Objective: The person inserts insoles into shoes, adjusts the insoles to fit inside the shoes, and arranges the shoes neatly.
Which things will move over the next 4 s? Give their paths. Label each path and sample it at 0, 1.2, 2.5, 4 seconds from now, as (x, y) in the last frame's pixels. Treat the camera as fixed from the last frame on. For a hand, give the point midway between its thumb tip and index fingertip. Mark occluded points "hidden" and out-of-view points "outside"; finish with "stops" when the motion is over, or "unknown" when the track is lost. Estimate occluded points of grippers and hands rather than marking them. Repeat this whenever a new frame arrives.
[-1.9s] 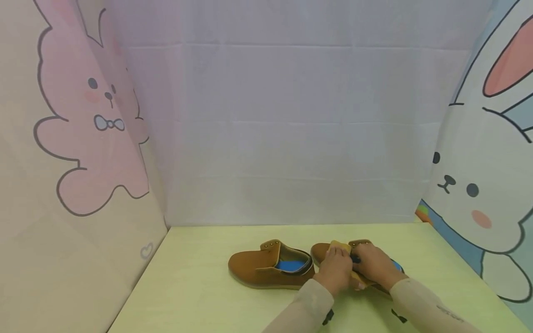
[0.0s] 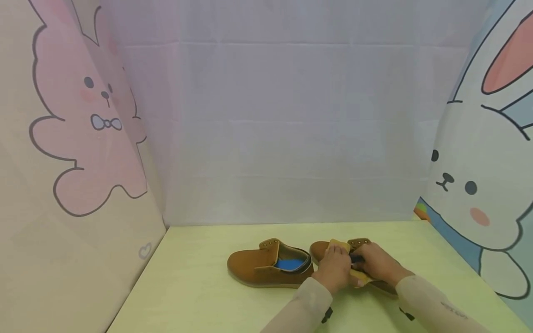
right hand: (349, 265) (353, 271) (364, 276) (377, 271)

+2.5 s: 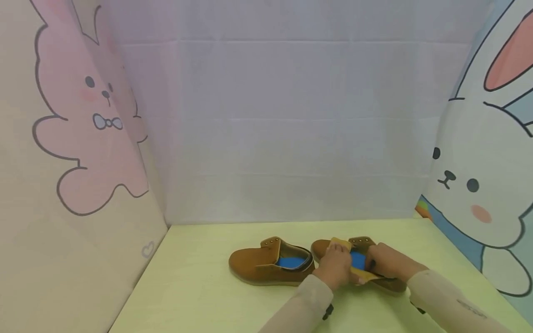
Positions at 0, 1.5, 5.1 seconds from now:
right hand: (365, 274) (378, 269) unknown

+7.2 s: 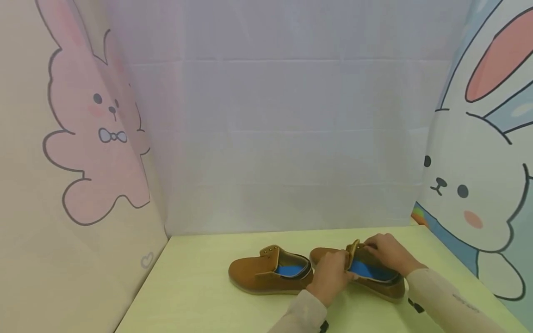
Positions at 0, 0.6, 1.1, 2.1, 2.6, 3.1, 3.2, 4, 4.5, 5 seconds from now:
brown leather shoe: (357, 272) (358, 271) (357, 271) (356, 269) (356, 270) (355, 269) (355, 267) (300, 235) (283, 231) (275, 235)
left hand: (354, 269) (359, 265) (359, 264) (353, 258) (324, 241) (275, 244) (267, 249) (237, 273) stops
right hand: (362, 249) (364, 246) (366, 246) (365, 260) (364, 265) (363, 262) (362, 260) (310, 230) (290, 225) (281, 229)

